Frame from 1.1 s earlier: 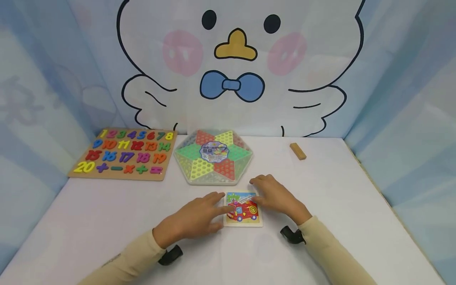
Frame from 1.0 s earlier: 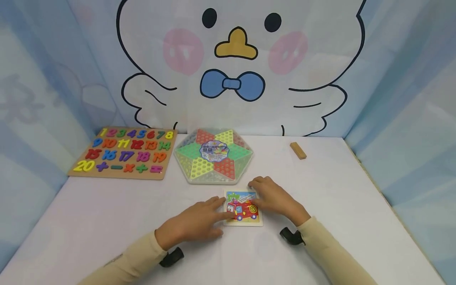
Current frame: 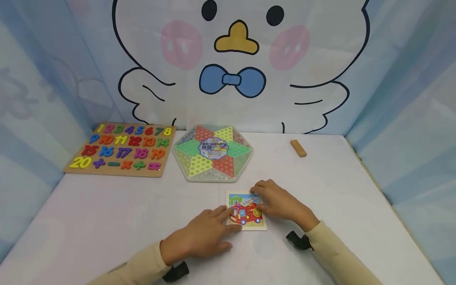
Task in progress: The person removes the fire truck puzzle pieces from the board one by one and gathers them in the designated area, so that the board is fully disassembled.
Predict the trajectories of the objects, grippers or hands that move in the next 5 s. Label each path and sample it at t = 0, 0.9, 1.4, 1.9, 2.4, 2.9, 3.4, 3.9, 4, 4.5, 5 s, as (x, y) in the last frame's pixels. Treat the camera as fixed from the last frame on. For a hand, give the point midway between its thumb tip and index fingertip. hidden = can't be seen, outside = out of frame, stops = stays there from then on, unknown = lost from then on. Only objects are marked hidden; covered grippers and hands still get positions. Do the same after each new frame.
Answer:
puzzle piece with green tree and sky: (234, 199) (234, 199) (234, 199) (234, 199) (232, 197) (233, 197) (233, 197) (234, 197) (234, 197) (243, 191) (274, 181)
right hand: (254, 200) (235, 200) (234, 199) (234, 199) (236, 198) (234, 198) (235, 198) (237, 197) (236, 196) (243, 189) (274, 179)

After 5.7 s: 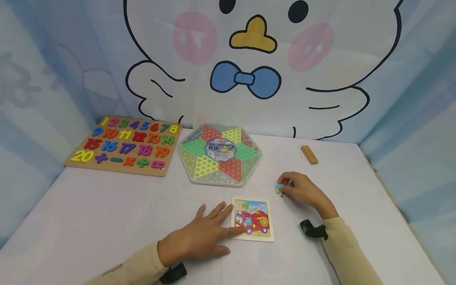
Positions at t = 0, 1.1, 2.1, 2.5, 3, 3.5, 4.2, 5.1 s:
right hand: (280, 186) (279, 186) (280, 186) (277, 175) (248, 195) (249, 207) stops

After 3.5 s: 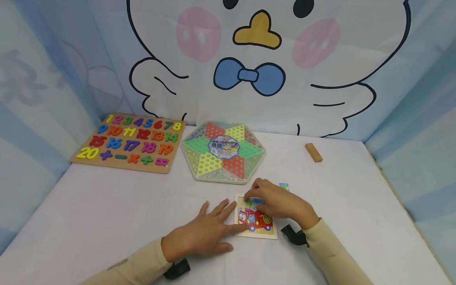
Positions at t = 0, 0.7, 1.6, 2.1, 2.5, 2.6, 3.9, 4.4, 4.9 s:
puzzle piece with foliage and white ladder: (254, 203) (254, 203) (253, 201) (253, 201) (253, 202) (253, 201) (257, 199) (303, 187) (298, 187)
right hand: (252, 204) (250, 205) (251, 203) (251, 203) (251, 203) (251, 203) (258, 197) (304, 186) (299, 185)

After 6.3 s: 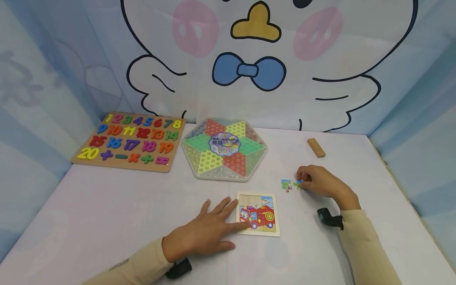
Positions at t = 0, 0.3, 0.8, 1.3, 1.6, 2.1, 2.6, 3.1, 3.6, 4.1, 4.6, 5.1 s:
right hand: (298, 183) (298, 183) (298, 184) (298, 180) (289, 174) (263, 200) (268, 202) (265, 204) (265, 202) stops

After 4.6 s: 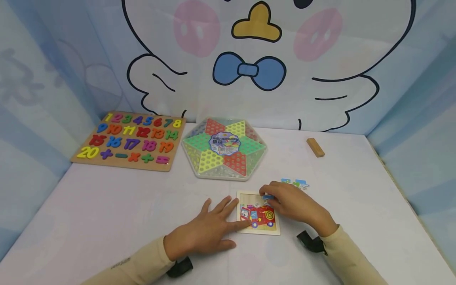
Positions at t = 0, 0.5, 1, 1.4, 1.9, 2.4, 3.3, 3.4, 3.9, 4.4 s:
puzzle piece with blue sky and red tab: (268, 198) (269, 198) (297, 181) (320, 184) (318, 185) stops
right hand: (265, 199) (267, 198) (296, 181) (319, 183) (317, 184) (314, 184) (314, 184) (314, 184) (308, 170) (251, 201)

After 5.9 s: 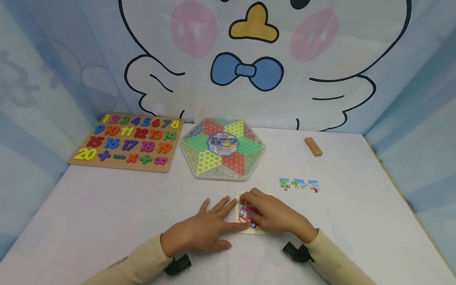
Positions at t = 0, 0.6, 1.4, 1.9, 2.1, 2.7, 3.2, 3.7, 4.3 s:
puzzle piece with fire truck windshield: (244, 211) (244, 211) (246, 206) (281, 182) (284, 194) stops
right hand: (246, 210) (247, 209) (250, 204) (283, 183) (288, 191) stops

